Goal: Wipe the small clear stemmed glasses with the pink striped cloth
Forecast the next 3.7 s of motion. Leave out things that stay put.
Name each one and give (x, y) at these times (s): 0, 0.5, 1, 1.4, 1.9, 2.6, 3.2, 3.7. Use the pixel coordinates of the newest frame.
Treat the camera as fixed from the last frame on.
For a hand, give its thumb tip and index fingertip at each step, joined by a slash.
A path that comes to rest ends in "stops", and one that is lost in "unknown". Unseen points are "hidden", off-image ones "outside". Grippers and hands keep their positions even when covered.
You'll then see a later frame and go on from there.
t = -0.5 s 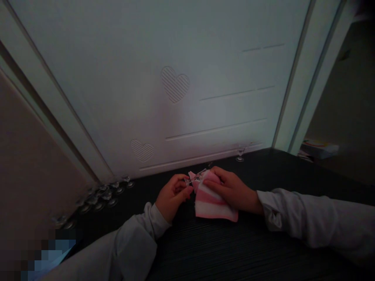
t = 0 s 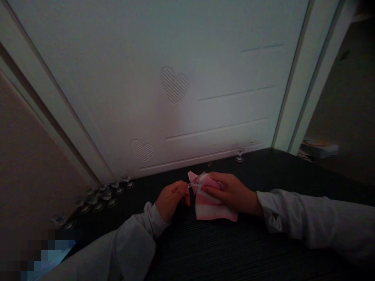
left hand: (189, 182)/(190, 197) (188, 182)/(190, 196) (195, 191)/(189, 181) (195, 191)/(189, 185) (188, 182)/(190, 193) (195, 190)/(192, 183) (189, 183)/(192, 193) (193, 192)/(190, 182)

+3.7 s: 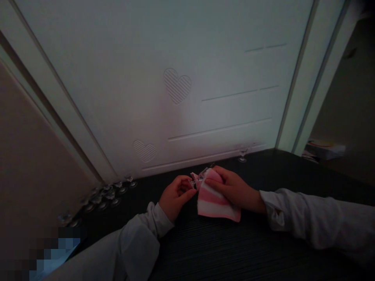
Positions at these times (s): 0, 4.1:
small clear stemmed glass: (202, 176) (198, 186)
pink and white striped cloth: (214, 197) (207, 201)
right hand: (207, 182)/(208, 182) (203, 191)/(204, 189)

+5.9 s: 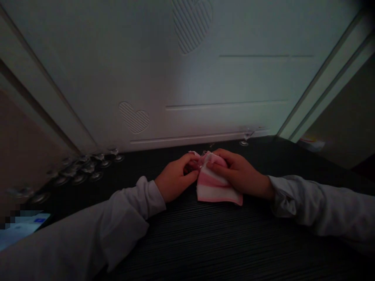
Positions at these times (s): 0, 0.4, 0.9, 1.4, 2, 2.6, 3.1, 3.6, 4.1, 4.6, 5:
small clear stemmed glass: (202, 160) (205, 159) (206, 160) (207, 159) (207, 157) (209, 157) (211, 155) stops
pink and white striped cloth: (214, 181) (218, 182) (219, 183) (219, 182) (220, 177) (220, 178) (221, 177) (221, 179) stops
left hand: (199, 173)/(204, 162) (200, 169)/(199, 166) (202, 170)/(201, 168) (202, 170)/(202, 167) (204, 182)/(205, 174) (205, 174)/(202, 168) (200, 159)/(201, 166) (200, 160)/(200, 159) (200, 163)/(196, 159) (202, 165)/(198, 160) (203, 167)/(199, 161)
right hand: (209, 166)/(206, 166) (212, 166)/(208, 168) (213, 170)/(212, 170) (213, 163)/(218, 169) (216, 155)/(218, 163) (214, 164)/(216, 161) (218, 162)/(211, 157) (217, 161)/(216, 162) (225, 152)/(216, 153) (221, 154)/(216, 156) (217, 160)/(214, 158)

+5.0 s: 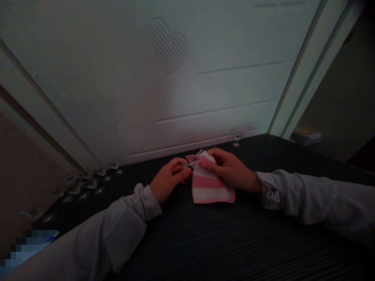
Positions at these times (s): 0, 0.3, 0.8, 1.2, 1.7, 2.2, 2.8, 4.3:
left hand: (192, 171)/(189, 166) (192, 171)/(189, 166) (193, 174)/(191, 168) (194, 174)/(192, 169) (192, 169)/(193, 176) (190, 167)/(192, 168) (192, 170)/(189, 170) (185, 161)/(189, 171)

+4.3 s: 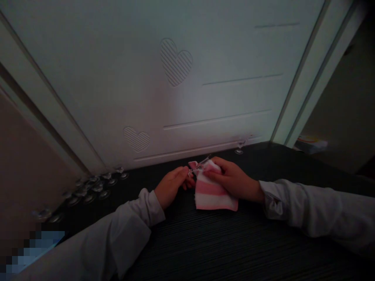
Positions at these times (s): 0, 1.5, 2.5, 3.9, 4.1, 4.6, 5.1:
left hand: (190, 168)/(193, 178) (194, 175)/(195, 174) (196, 177)/(190, 172) (196, 178)/(192, 171) (196, 178)/(192, 172) (194, 173)/(195, 177) (189, 167)/(193, 183)

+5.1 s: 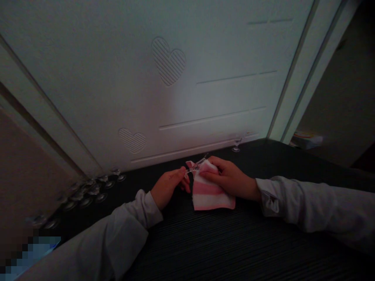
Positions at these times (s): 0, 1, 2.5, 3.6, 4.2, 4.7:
left hand: (185, 167)/(190, 183) (192, 178)/(189, 173) (193, 179)/(189, 171) (188, 170)/(192, 184) (193, 180)/(188, 172) (190, 174)/(193, 181)

